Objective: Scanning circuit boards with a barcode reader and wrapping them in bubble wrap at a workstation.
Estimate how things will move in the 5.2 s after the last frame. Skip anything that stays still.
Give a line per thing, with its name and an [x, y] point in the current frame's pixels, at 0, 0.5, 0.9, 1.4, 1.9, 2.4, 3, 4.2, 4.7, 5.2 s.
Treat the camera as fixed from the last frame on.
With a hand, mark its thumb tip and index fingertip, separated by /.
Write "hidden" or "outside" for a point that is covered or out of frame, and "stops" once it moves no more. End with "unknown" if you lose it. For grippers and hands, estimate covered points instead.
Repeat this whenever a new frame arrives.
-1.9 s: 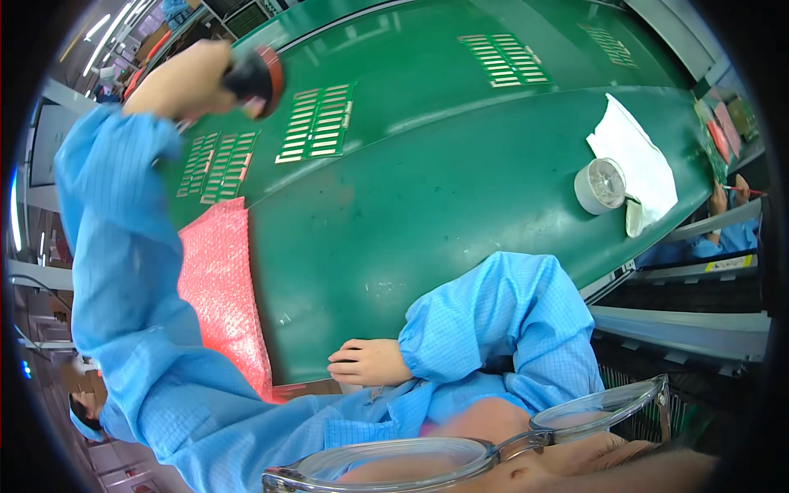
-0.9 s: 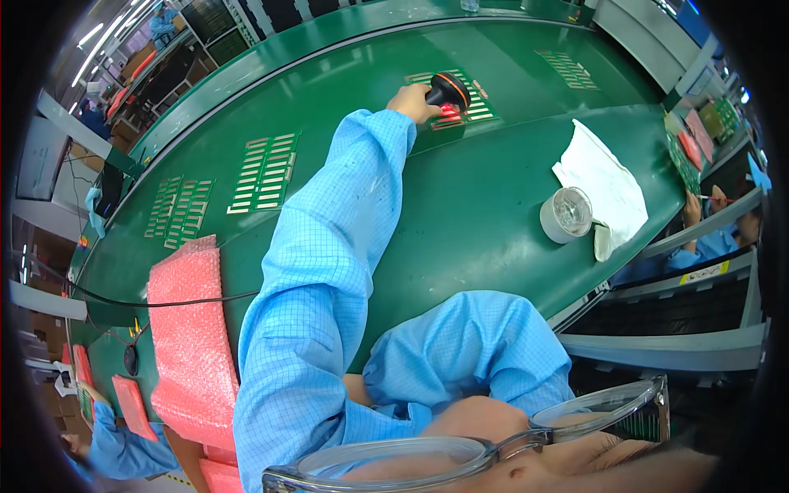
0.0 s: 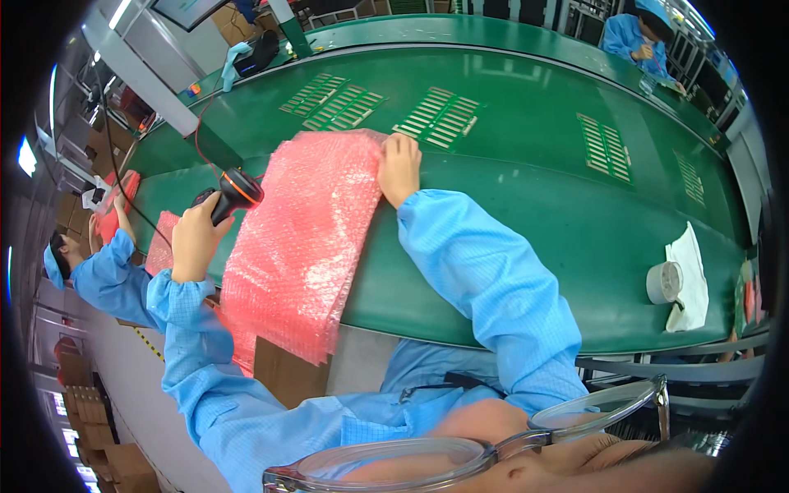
black and orange barcode scanner: [234, 194] [305, 179] [289, 190] [304, 189] stops
pink bubble wrap bag: [308, 234] [428, 243] [463, 256] [589, 269] [615, 247] [523, 217] [523, 217] [536, 201] [529, 225] [524, 230]
green circuit board: [438, 118] [438, 118] [438, 118] [438, 118] [438, 118] [414, 109] [458, 80] [613, 297] [561, 361] [554, 357]
green circuit board: [604, 148] [604, 148] [604, 148] [594, 145] [583, 143] [573, 141] [588, 116] [604, 249] stops
left hand: [227, 217]/[219, 192] [302, 204]/[289, 181] [299, 223]/[265, 187] [602, 294]/[582, 211] [523, 229]/[527, 222] [437, 121]/[417, 119] [432, 42]/[432, 52] [504, 264]/[516, 242] [500, 280]/[502, 267] [467, 279]/[508, 259]
right hand: [379, 153]/[386, 145] [533, 160]/[538, 161] [569, 192]/[574, 183] [658, 191]/[655, 182] [713, 188]/[709, 182] [597, 151]/[606, 161] [613, 114]/[616, 117] [623, 318]/[628, 305] [593, 353]/[587, 338] [580, 358]/[573, 346]

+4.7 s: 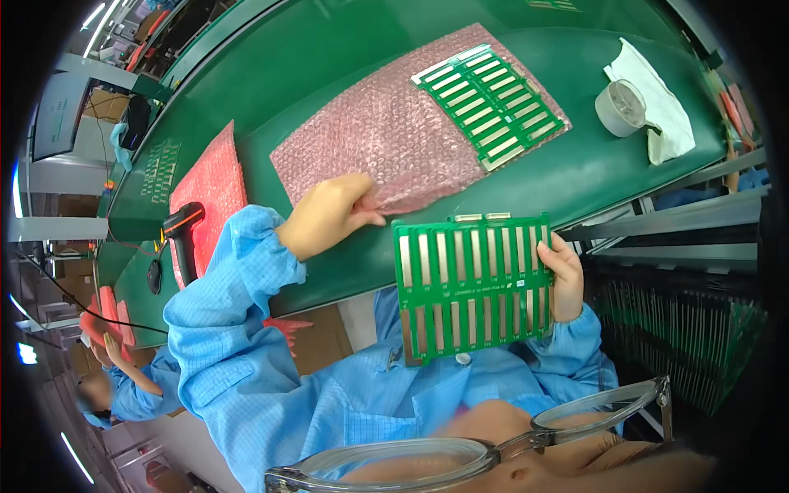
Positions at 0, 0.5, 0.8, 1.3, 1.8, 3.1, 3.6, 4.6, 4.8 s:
pink bubble wrap bag: [407, 129] [398, 140] [396, 139] [404, 146] [389, 143] [378, 144] [429, 121] [403, 132] [408, 126]
green circuit board: [475, 286] [454, 289] [434, 269] [353, 190] [298, 160] stops
green circuit board: [489, 105] [489, 105] [489, 105] [489, 105] [489, 105] [519, 193] [427, 216] [450, 97] [456, 95]
left hand: [370, 214]/[364, 200] [324, 236]/[354, 192] [339, 242]/[363, 193] [338, 250]/[360, 206] [320, 251]/[343, 217] [429, 143]/[436, 144] [401, 98]/[409, 83] [421, 80]/[393, 63] [446, 96]/[411, 71]
right hand: [544, 245]/[528, 229] [528, 258]/[514, 246] [509, 254]/[499, 240] [396, 194]/[397, 181] [412, 188]/[428, 195] [609, 196]/[600, 195] [501, 177]/[494, 180] [501, 105]/[504, 101] [511, 105]/[514, 103]

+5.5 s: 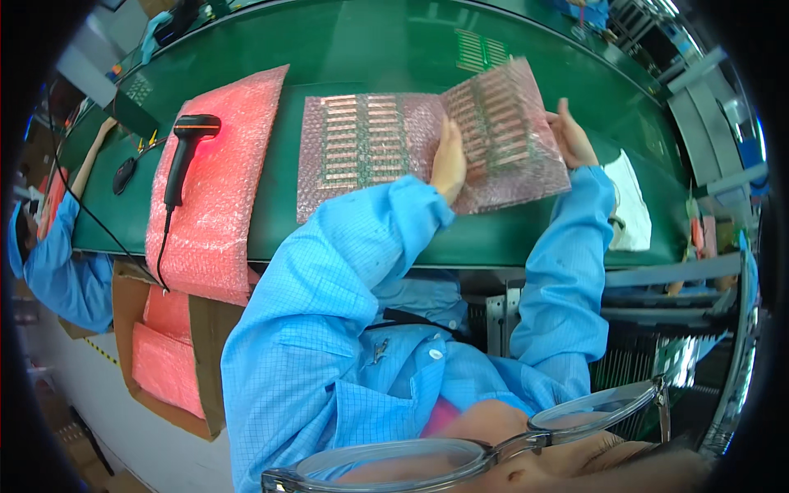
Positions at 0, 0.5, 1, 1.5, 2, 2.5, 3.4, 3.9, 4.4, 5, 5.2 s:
black and orange barcode scanner: [190, 141] [190, 141] [190, 141] [194, 143] [177, 139] [191, 136] [396, 44] [333, 34] [218, 118] [219, 109] [219, 109]
pink bubble wrap bag: [432, 148] [368, 149] [360, 162] [351, 116] stops
pink bubble wrap bag: [218, 185] [218, 185] [218, 185] [226, 186] [270, 114] [334, 139] [411, 175] [411, 175] [411, 175] [414, 169] [405, 173]
green circuit board: [496, 123] [376, 113] [340, 121] [340, 121] [340, 121] hidden hidden hidden hidden hidden hidden
green circuit board: [482, 51] [482, 51] [482, 51] [482, 51] [482, 51] [482, 51] [482, 51] [415, 36] [480, 24] [517, 107] [536, 140]
left hand: [454, 125]/[455, 140] [404, 185]/[418, 165] [398, 242]/[417, 233] [192, 188]/[174, 185] [173, 190]/[159, 188] [175, 183]/[161, 180] [370, 64]/[356, 56] [294, 65]/[280, 52] [207, 168]/[194, 166] [398, 271]/[407, 234] [383, 268]/[391, 248]
right hand: [545, 96]/[519, 107] [355, 73]/[364, 86] [336, 92]/[352, 89] [284, 77]/[301, 69] outside unknown

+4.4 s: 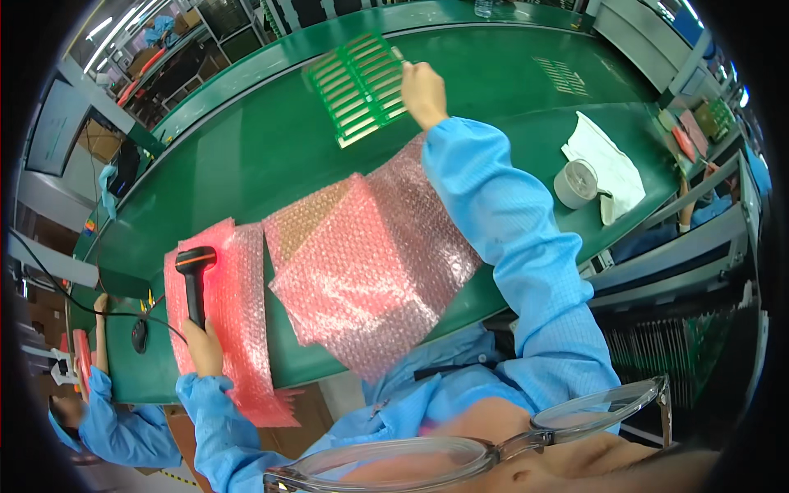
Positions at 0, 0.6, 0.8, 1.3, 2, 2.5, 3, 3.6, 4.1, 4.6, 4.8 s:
pink bubble wrap bag: [382, 259] [381, 250] [375, 255] [392, 235] [396, 232] [400, 224] [404, 219] [392, 217] [389, 230] [385, 233] [383, 235]
green circuit board: [359, 89] [390, 280] [435, 301] [444, 393] [440, 362] [481, 377] [421, 319] [332, 242] [321, 252] stops
left hand: [207, 317]/[195, 318] [405, 354]/[396, 323] [391, 354]/[390, 337] [319, 297]/[322, 288] [318, 304]/[328, 297] [320, 299]/[335, 274] [321, 304]/[339, 262] [321, 328]/[345, 292] [311, 329]/[296, 315] [304, 324]/[298, 321] [303, 324]/[298, 323]
right hand: [408, 64]/[412, 77] [479, 145]/[464, 152] [498, 171]/[480, 174] [489, 277]/[475, 281] [467, 279]/[460, 279] [488, 294]/[479, 298] [458, 259]/[447, 262] [386, 225]/[379, 212] [379, 246]/[376, 232] [379, 254]/[378, 235] [378, 255]/[378, 236]

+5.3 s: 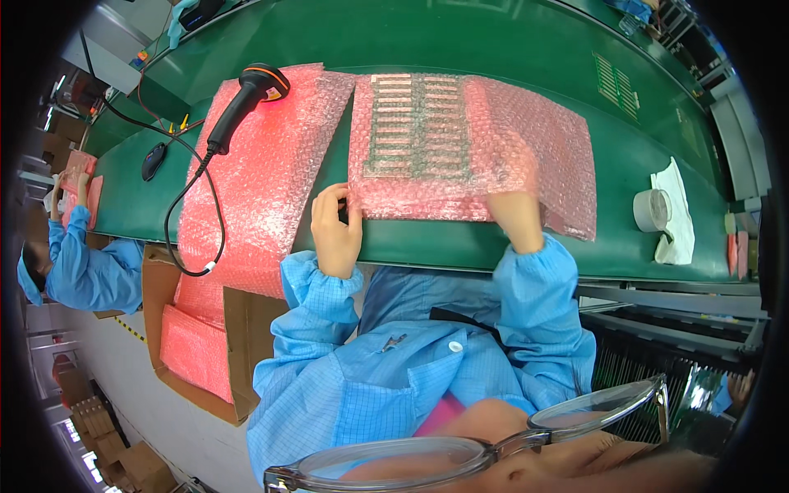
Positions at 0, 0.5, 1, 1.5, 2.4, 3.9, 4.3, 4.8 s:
black and orange barcode scanner: [255, 92] [255, 92] outside [590, 49] outside [302, 86] stops
pink bubble wrap bag: [475, 150] [472, 153] [494, 152] [505, 155] [456, 153] [456, 153] [456, 153] [487, 138]
green circuit board: [616, 85] [616, 85] [616, 85] [616, 85] [591, 68] [527, 66] [589, 178] [549, 312]
left hand: [355, 201]/[350, 195] [216, 187]/[194, 168] [199, 28]/[184, 21] [564, 44]/[559, 27] outside [352, 98]/[349, 76] [498, 148]/[508, 125] [518, 224]/[525, 216]
right hand: [488, 163]/[498, 142] [578, 237]/[573, 221] [559, 130]/[548, 119] [589, 127]/[583, 120] [591, 88]/[587, 92] [582, 82]/[582, 84] [590, 217]/[582, 200] [586, 293]/[581, 281]

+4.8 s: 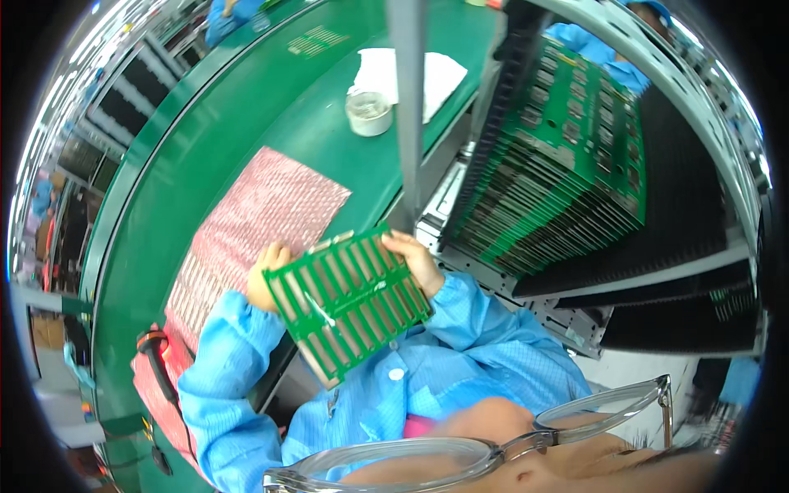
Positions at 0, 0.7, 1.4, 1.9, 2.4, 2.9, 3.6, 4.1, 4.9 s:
pink bubble wrap bag: [253, 240] [256, 232] [249, 225] [253, 231] [248, 235] [262, 244] [259, 244] [243, 274] [250, 291]
green circuit board: [349, 302] [355, 297] [314, 291] [321, 258] [253, 217] [252, 208] [263, 202] [224, 262] [208, 315]
left hand: [298, 272]/[296, 261] [252, 249]/[248, 241] [245, 240]/[242, 235] [237, 233]/[235, 225] [263, 242]/[262, 235] [257, 216]/[232, 209] [267, 208]/[246, 209] [236, 267]/[245, 287] [192, 361]/[183, 368]
right hand: [385, 236]/[370, 237] [392, 251]/[378, 251] [378, 259]/[366, 250] [395, 238]/[383, 230] [287, 212]/[283, 215] [289, 205]/[286, 202] [274, 141]/[285, 149] [165, 237]/[172, 239] [166, 283]/[176, 269]

